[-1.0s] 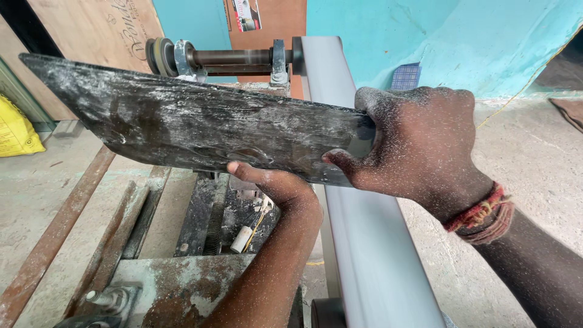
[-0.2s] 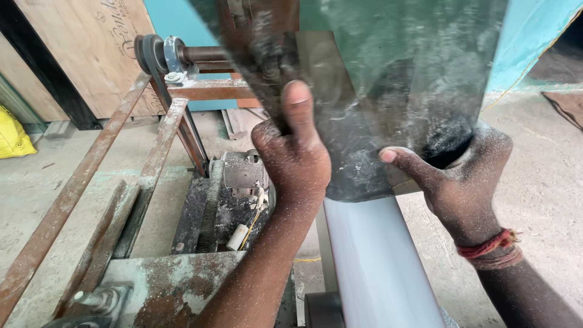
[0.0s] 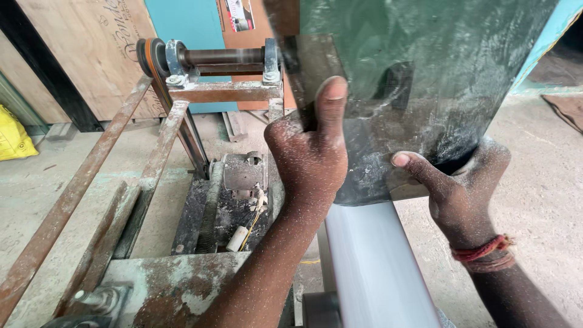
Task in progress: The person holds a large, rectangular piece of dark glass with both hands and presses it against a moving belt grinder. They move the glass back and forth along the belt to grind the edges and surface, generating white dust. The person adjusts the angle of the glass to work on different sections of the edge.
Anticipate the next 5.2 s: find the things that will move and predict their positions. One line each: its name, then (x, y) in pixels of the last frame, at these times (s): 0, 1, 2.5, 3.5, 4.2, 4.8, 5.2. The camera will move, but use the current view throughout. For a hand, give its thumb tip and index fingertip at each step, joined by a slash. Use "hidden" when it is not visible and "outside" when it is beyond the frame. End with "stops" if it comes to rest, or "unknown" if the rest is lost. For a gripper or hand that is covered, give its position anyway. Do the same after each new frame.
dark tinted glass sheet: (401, 68) (265, 70) (297, 50) (413, 26) (261, 80) (247, 108) (251, 91)
left hand: (341, 86)/(338, 138) (255, 135)/(270, 118) (250, 98)/(276, 108) (322, 87)/(321, 141) (241, 147)/(251, 152) unknown
right hand: (402, 161)/(411, 154) (367, 162)/(406, 125) (354, 144)/(383, 119) (390, 159)/(398, 160) (352, 162)/(381, 115) (339, 164)/(374, 122) (341, 164)/(380, 122)

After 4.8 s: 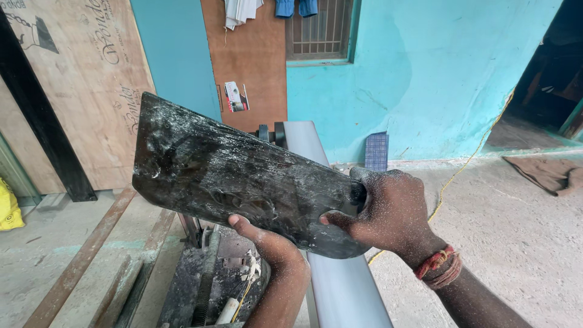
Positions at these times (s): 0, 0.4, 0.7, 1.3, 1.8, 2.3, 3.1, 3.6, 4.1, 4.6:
dark tinted glass sheet: (246, 180) (249, 164) (282, 137) (410, 129) (310, 135) (228, 199) (244, 193) (346, 151) (341, 180) (335, 182)
right hand: (321, 223)/(347, 188) (323, 223)/(352, 188) (342, 219)/(363, 190) (397, 234)/(374, 225) (351, 219)/(364, 207) (309, 226)/(332, 192) (314, 215)/(336, 180) (370, 194)/(364, 207) (365, 211)/(358, 229) (360, 212)/(356, 231)

